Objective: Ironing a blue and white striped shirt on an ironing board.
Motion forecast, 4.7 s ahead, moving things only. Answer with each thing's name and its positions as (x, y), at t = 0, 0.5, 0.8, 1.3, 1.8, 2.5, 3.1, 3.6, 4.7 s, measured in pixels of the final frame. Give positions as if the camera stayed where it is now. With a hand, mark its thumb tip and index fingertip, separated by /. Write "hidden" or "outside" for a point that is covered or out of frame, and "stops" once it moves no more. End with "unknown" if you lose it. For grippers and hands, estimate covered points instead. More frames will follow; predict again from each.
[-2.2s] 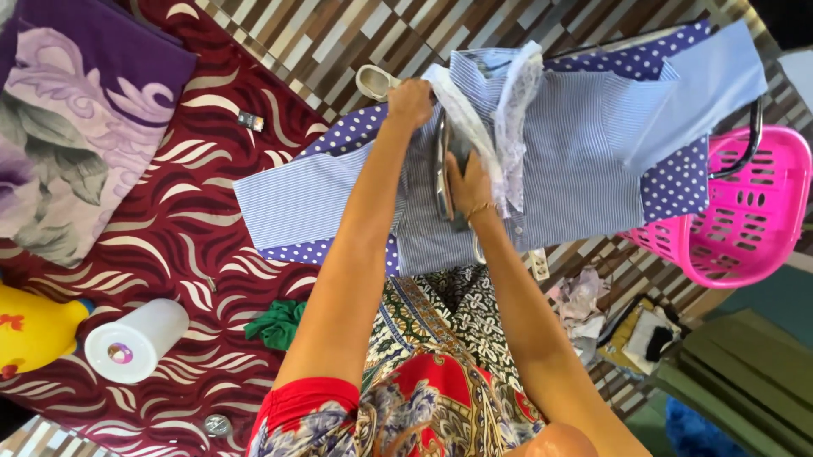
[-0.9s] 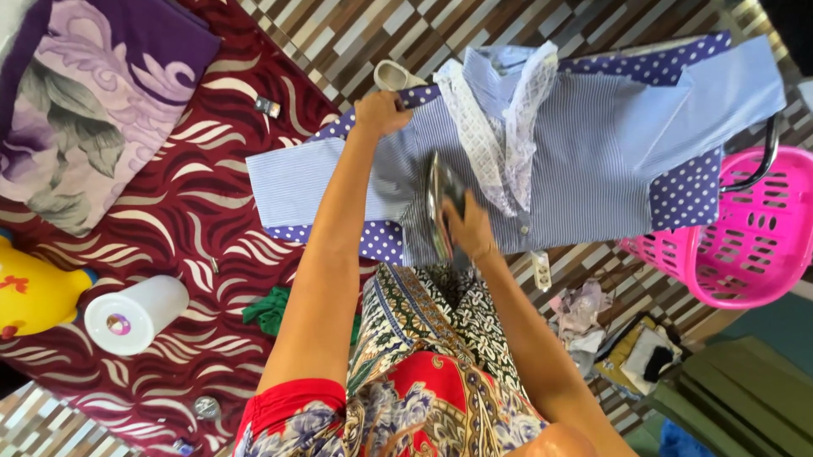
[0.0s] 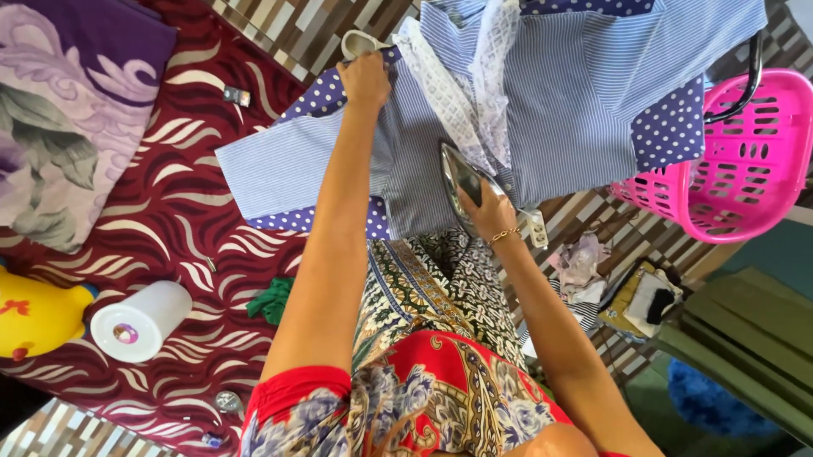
grey and silver clothes iron: (467, 188) (455, 215) (392, 178) (387, 247) (387, 233) (482, 234) (594, 209) (573, 180) (513, 157)
blue and white striped shirt with lace bib: (506, 147) (471, 148) (465, 152) (465, 152) (465, 152) (465, 152) (476, 136) (471, 137) (465, 156)
left hand: (384, 67)/(379, 63) (331, 114)/(329, 97) (319, 144)/(342, 120) (323, 149)/(349, 116) (323, 148)/(351, 120) (330, 143)/(334, 104) (377, 109)/(370, 93) (536, 61)/(516, 55) (436, 132)/(437, 132)
right hand: (458, 190)/(476, 183) (438, 234)/(454, 218) (365, 190)/(381, 161) (375, 264)/(390, 244) (367, 258)/(392, 245) (467, 245)/(475, 218) (599, 195)/(609, 199) (572, 186)/(587, 180) (503, 155)/(524, 156)

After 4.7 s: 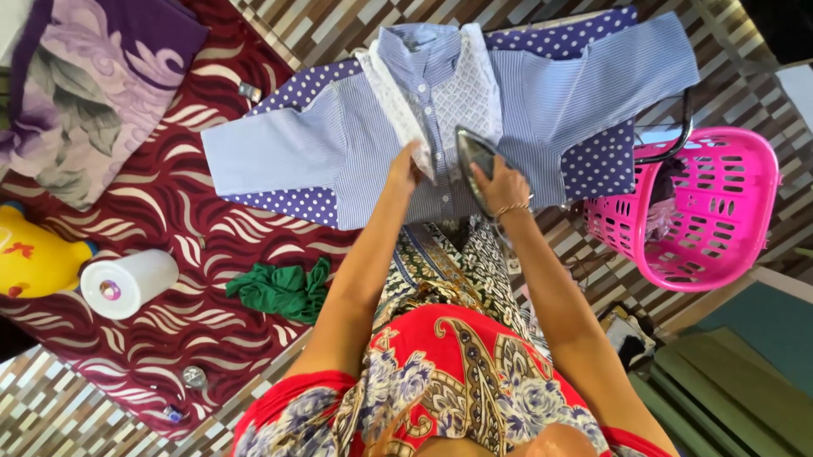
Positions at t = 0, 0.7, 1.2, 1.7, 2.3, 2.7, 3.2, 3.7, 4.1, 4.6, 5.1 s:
grey and silver clothes iron: (483, 168) (454, 167) (418, 203) (412, 206) (463, 203) (559, 195) (655, 152) (665, 162) (586, 209) (509, 171) (510, 186)
blue and white striped shirt with lace bib: (441, 163) (431, 155) (438, 162) (431, 162) (425, 166) (420, 158) (429, 159) (439, 168) (438, 172) (441, 174) (449, 168)
left hand: (420, 139)/(421, 140) (378, 159)/(371, 160) (360, 146)/(350, 146) (350, 152)/(346, 152) (336, 151)/(332, 150) (317, 160)/(306, 158) (319, 183)/(294, 185) (370, 138)/(357, 121) (466, 53)/(445, 40) (438, 40)/(433, 36) (431, 108)/(428, 77)
right hand: (473, 163)/(493, 170) (446, 167)/(469, 163) (404, 215)/(425, 200) (397, 211)/(419, 197) (443, 202)/(458, 201) (571, 180)/(590, 183) (660, 120)/(664, 136) (669, 130)/(681, 139) (591, 198)/(590, 182) (494, 171)/(510, 167) (509, 175)/(519, 183)

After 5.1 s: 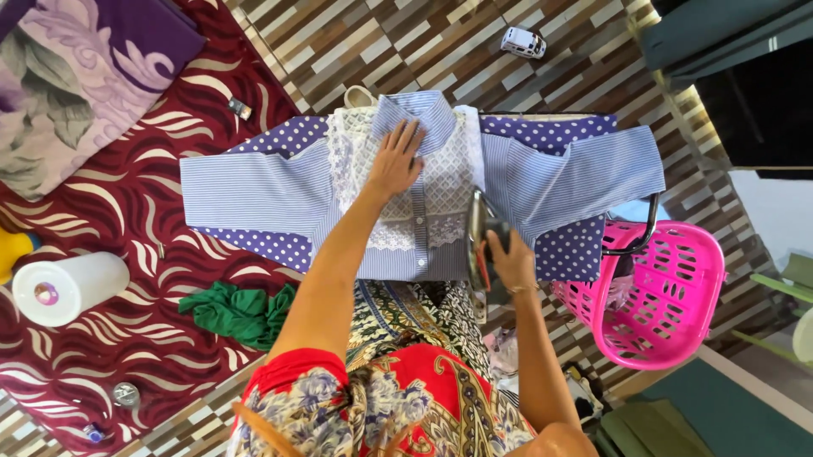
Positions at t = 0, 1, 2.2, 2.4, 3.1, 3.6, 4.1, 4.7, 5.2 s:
grey and silver clothes iron: (486, 244) (421, 120) (446, 144) (465, 125) (630, 281) (645, 267) stops
blue and white striped shirt with lace bib: (419, 222) (419, 222) (419, 222) (419, 222) (419, 222) (427, 252) (420, 244) (434, 190) (439, 191)
left hand: (421, 157)/(422, 129) (379, 146)/(377, 117) (374, 146)/(371, 119) (372, 146)/(371, 119) (345, 156)/(329, 125) (308, 257)/(272, 251) (307, 213)/(308, 208) (311, 132)/(309, 131) (326, 127)/(318, 133)
right hand: (487, 233)/(494, 242) (411, 98)/(435, 98) (452, 110)/(453, 126) (474, 83)/(476, 101) (639, 254)/(650, 267) (635, 232)/(663, 229) (553, 206)/(555, 211) (590, 134)/(591, 140) (558, 146)/(563, 150)

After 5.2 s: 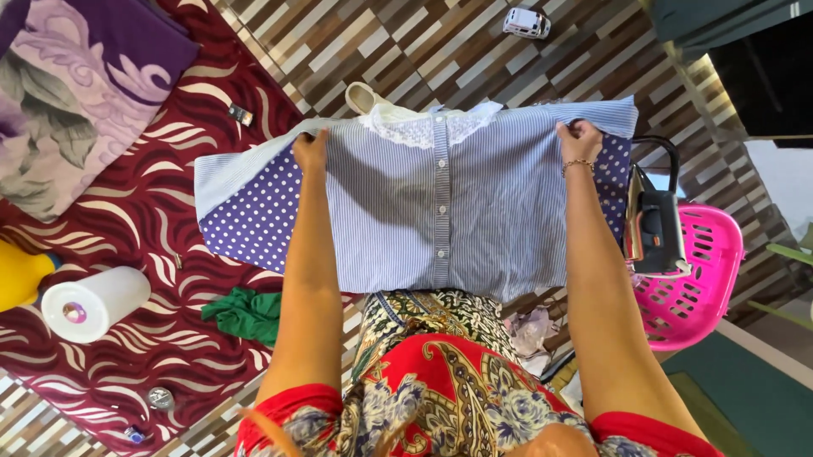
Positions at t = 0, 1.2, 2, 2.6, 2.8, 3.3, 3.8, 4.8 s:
grey and silver clothes iron: (654, 228) (654, 228) (654, 228) (655, 271) (548, 244) (476, 146) (465, 232) (513, 228)
blue and white striped shirt with lace bib: (442, 178) (440, 205) stops
left hand: (325, 122)/(318, 129) (313, 261)/(305, 266) (393, 267)/(385, 243) (429, 253)/(428, 231) (430, 233)/(428, 198) (418, 181)/(426, 152) (419, 165)/(438, 137) (422, 221)/(417, 194)
right hand: (559, 123)/(565, 127) (571, 266)/(574, 254) (652, 214)/(678, 197) (680, 245)/(664, 252) (573, 209)/(552, 221) (482, 112)/(479, 130) (467, 216)/(465, 230) (516, 210)/(516, 218)

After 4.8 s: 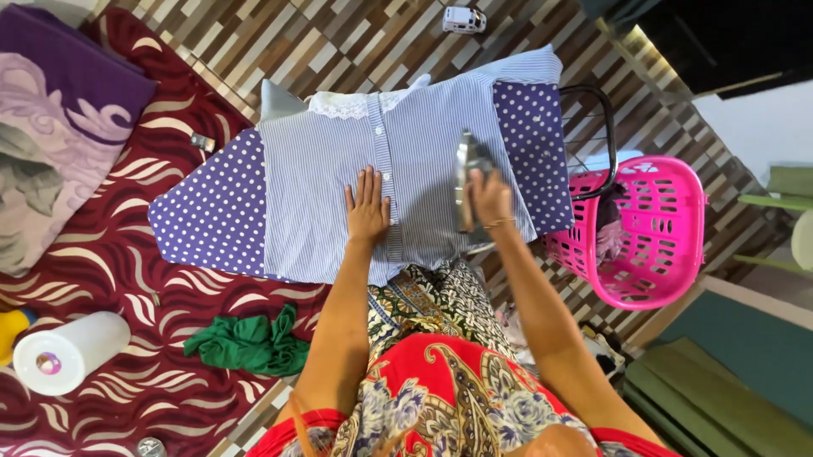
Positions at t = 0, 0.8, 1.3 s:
grey and silver clothes iron: (475, 188) (433, 181) (526, 184)
right hand: (474, 169)/(477, 178) (419, 172)/(439, 162) (527, 163)/(537, 168)

